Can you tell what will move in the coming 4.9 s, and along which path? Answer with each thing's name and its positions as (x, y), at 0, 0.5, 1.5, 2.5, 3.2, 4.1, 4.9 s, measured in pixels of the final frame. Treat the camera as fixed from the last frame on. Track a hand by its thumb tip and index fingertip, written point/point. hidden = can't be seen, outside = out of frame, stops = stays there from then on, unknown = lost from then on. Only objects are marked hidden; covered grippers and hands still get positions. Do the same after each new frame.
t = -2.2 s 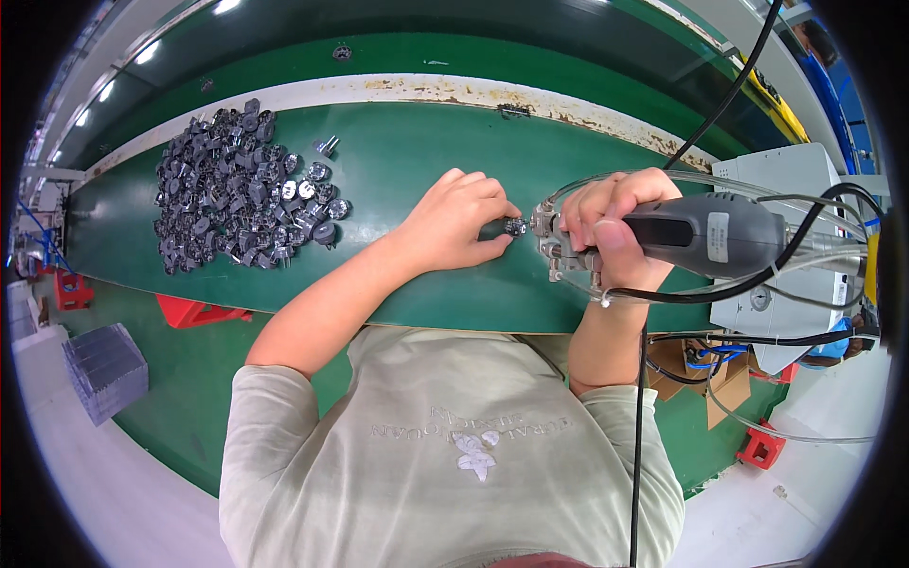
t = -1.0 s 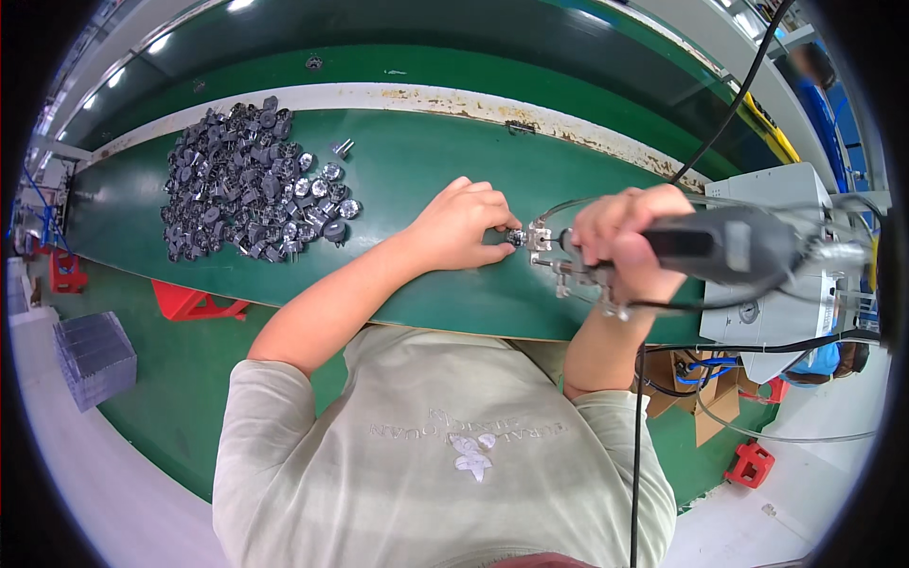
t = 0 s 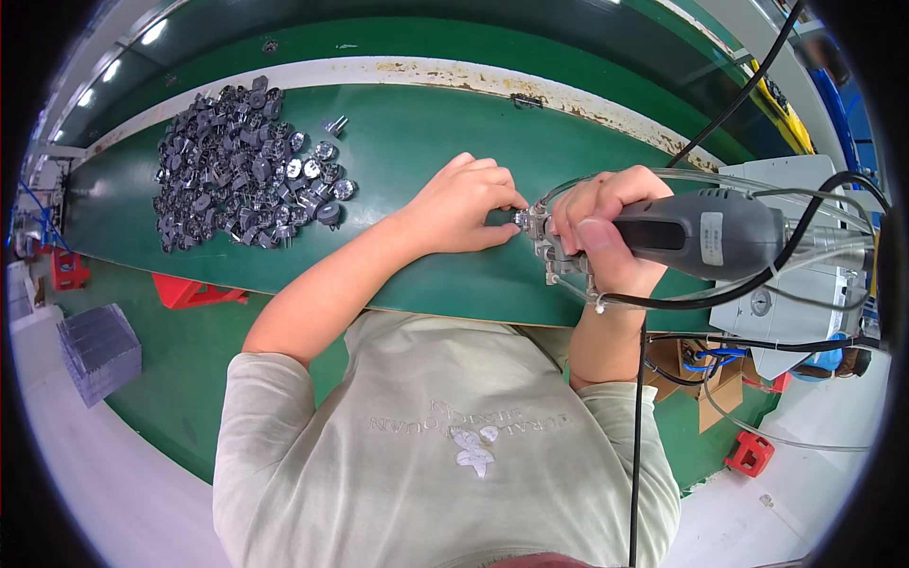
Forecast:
gray electric screwdriver: (685, 234) (722, 246) (711, 214) (710, 218) (712, 212) (690, 225) (716, 236)
small dark plug insert: (521, 219) (502, 226) outside stops
small dark plug insert: hidden hidden hidden (497, 177) (537, 220) stops
left hand: (510, 228)/(518, 212) (477, 208)/(481, 191) (454, 170)/(453, 158) (460, 62)/(473, 26) (508, 233)/(520, 207) stops
right hand: (557, 219)/(594, 211) (611, 245)/(640, 217) (610, 207)/(647, 191) (613, 202)/(651, 193) (601, 200)/(639, 188) (572, 202)/(605, 199) (603, 223)/(637, 214)

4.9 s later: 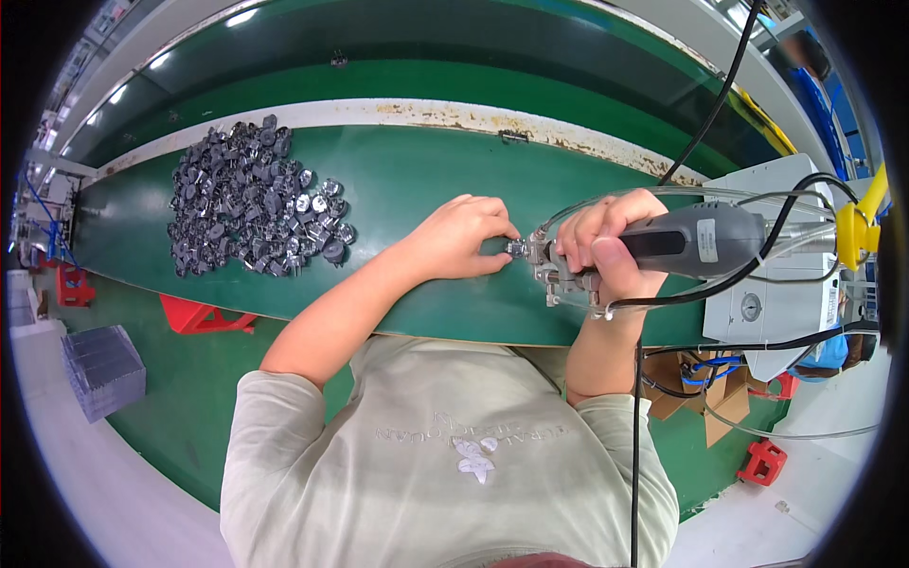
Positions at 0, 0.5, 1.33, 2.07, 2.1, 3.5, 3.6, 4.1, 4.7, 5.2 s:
gray electric screwdriver: (682, 243) (659, 239) (707, 264) (684, 238) (689, 240) (672, 235) (673, 237) (636, 225) (696, 253) (669, 247)
small dark plug insert: (516, 248) (511, 245) (493, 186) (283, 35) stops
small dark plug insert: hidden hidden hidden (426, 191) (448, 202) (521, 239) (521, 240) (514, 246) stops
left hand: (502, 261)/(512, 241) (502, 261)/(511, 241) (476, 193)/(478, 181) (409, 202)/(411, 182) (434, 211)/(434, 191) (502, 260)/(508, 239) stops
right hand: (577, 242)/(607, 232) (556, 241)/(586, 229) (606, 265)/(637, 237) (594, 235)/(625, 219) (598, 236)/(629, 222) (574, 230)/(604, 222) (575, 230)/(606, 222) (537, 227)/(565, 223) (597, 248)/(626, 236) (563, 248)/(595, 235)

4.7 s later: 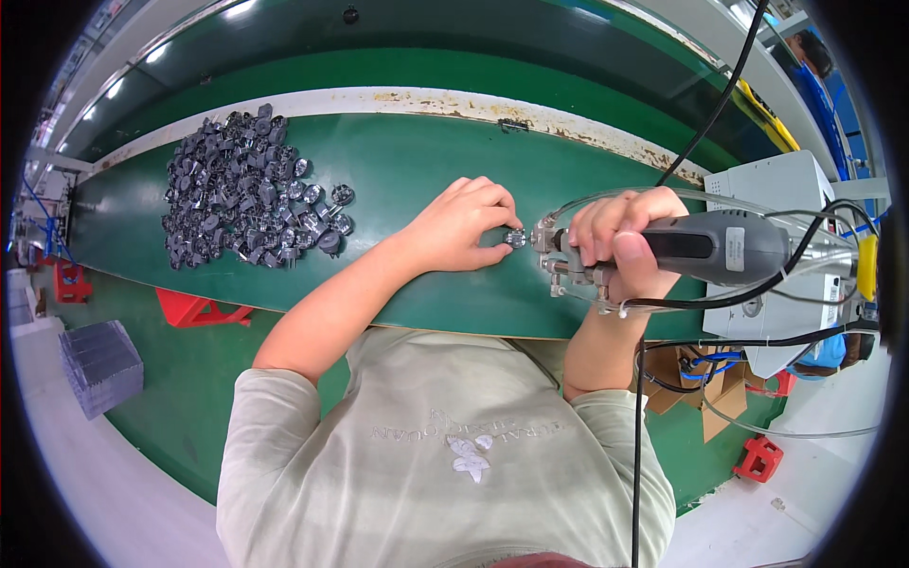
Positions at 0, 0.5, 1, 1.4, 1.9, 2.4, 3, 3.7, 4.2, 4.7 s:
gray electric screwdriver: (702, 247) (673, 240) (656, 241) (697, 253) (674, 214) (690, 239) (687, 233) (674, 226) (639, 222) (710, 242)
small dark plug insert: (516, 239) (515, 230) (511, 231) (502, 250) (281, 27) stops
small dark plug insert: hidden hidden hidden hidden hidden (475, 203) (524, 232) (521, 232) (516, 239) (513, 237)
left hand: (501, 249)/(515, 229) (501, 249)/(511, 230) (502, 249)/(511, 232) (497, 243)/(504, 227) (454, 99)/(448, 69) (465, 212)/(472, 190) (499, 252)/(512, 226) stops
right hand: (601, 239)/(630, 228) (565, 239)/(598, 226) (543, 234)/(574, 230) (592, 255)/(623, 229) (591, 221)/(620, 204) (594, 233)/(628, 221) (582, 222)/(616, 217) (572, 220)/(604, 212) (535, 219)/(566, 220) (614, 239)/(640, 226)

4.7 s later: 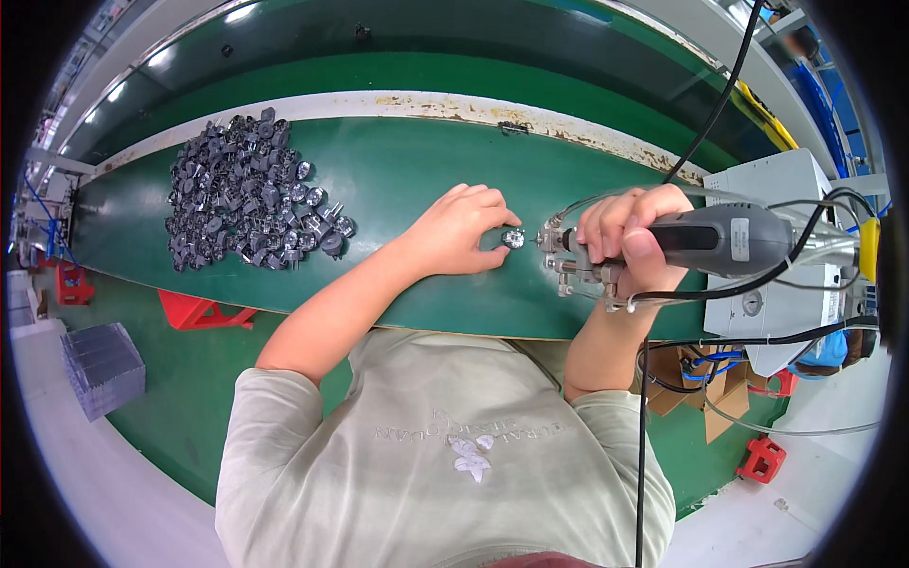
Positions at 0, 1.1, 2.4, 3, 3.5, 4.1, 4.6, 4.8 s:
gray electric screwdriver: (707, 240) (632, 230) (678, 224) (689, 241) (698, 236) (689, 228) (680, 223) (673, 222)
small dark plug insert: (513, 237) (510, 240) (357, 49) stops
small dark plug insert: hidden hidden (367, 187) (430, 220) (504, 226) (514, 234) stops
left hand: (501, 251)/(512, 228) (501, 249)/(507, 233) (375, 210)/(365, 166) (436, 222)/(449, 189) (499, 242)/(517, 213) (503, 247)/(514, 226) stops
right hand: (612, 239)/(638, 225) (537, 246)/(569, 225) (592, 230)/(619, 208) (600, 233)/(628, 215) (595, 224)/(634, 216) (587, 218)/(622, 209) (576, 215)/(610, 207) (566, 213)/(600, 207)

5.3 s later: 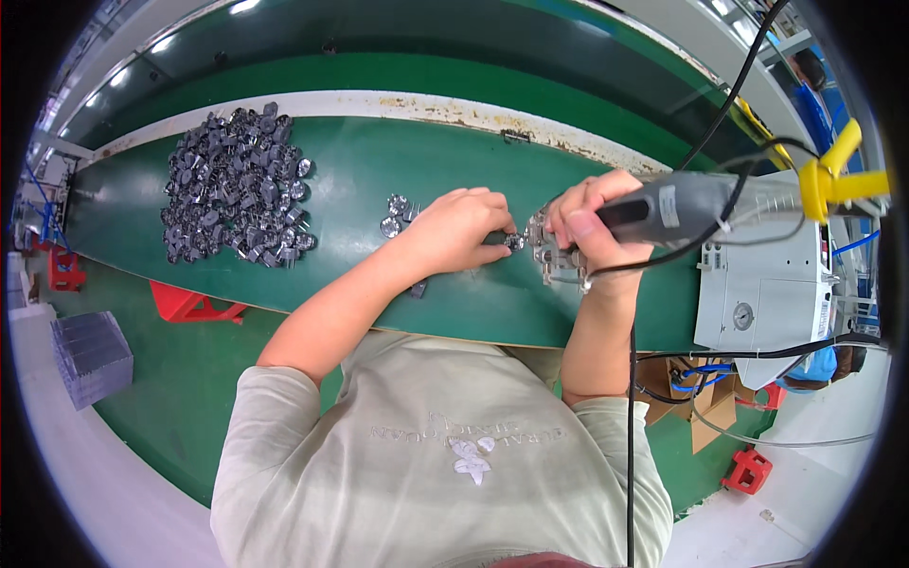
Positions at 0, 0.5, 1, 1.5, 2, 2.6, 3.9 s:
gray electric screwdriver: (653, 212) (679, 239) (672, 246) (666, 245) (640, 246) (678, 235) (695, 255)
small dark plug insert: (514, 241) (515, 242) (514, 241) (512, 239) (508, 242) (492, 107) (348, 35)
small dark plug insert: hidden hidden hidden hidden hidden (436, 239) (518, 234)
left hand: (502, 252)/(506, 233) (499, 252)/(507, 232) (499, 252)/(508, 233) (500, 250)/(508, 234) (499, 252)/(504, 237) (480, 128)/(475, 110) (500, 246)/(524, 212)
right hand: (559, 221)/(590, 210) (577, 233)/(608, 227) (565, 244)/(597, 231) (559, 242)/(591, 230) (529, 241)/(559, 238) (598, 237)/(623, 222) (600, 241)/(630, 232)

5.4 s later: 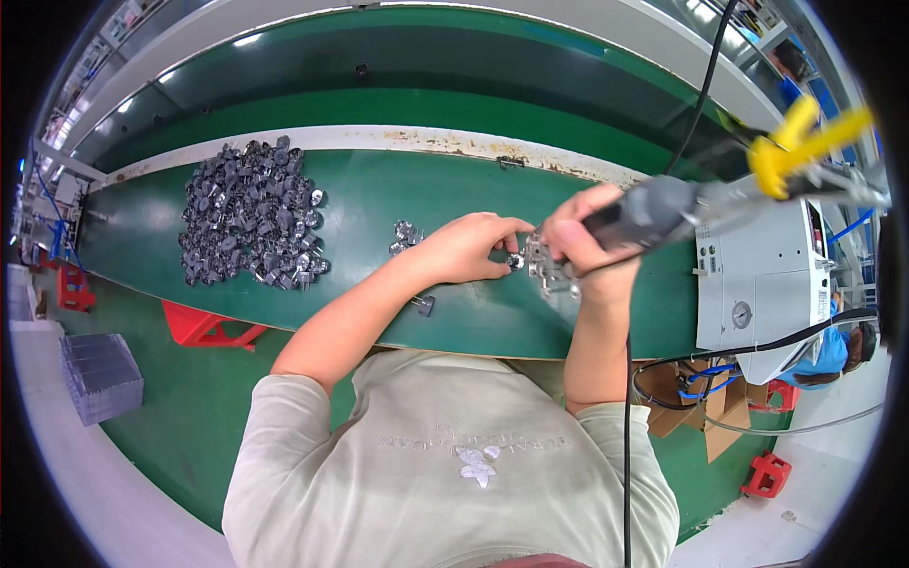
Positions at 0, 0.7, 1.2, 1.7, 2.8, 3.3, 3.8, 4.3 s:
gray electric screwdriver: (632, 220) (653, 250) (645, 252) (630, 259) (656, 241) (672, 238) (670, 242) (675, 248)
small dark plug insert: (516, 261) (515, 265) (514, 265) (511, 265) hidden (477, 85) stops
left hand: (503, 272)/(528, 235) (505, 275)/(529, 249) (504, 276)/(531, 245) (508, 275)/(520, 256) (445, 199)/(460, 162) (438, 242)/(450, 218) (500, 252)/(515, 237) (492, 264)/(512, 248)
right hand: (555, 227)/(581, 218) (564, 255)/(586, 246) (552, 258)/(577, 249) (534, 266)/(564, 252) (593, 252)/(612, 232) (596, 238)/(617, 233) (596, 243)/(616, 233) (601, 245)/(622, 236)

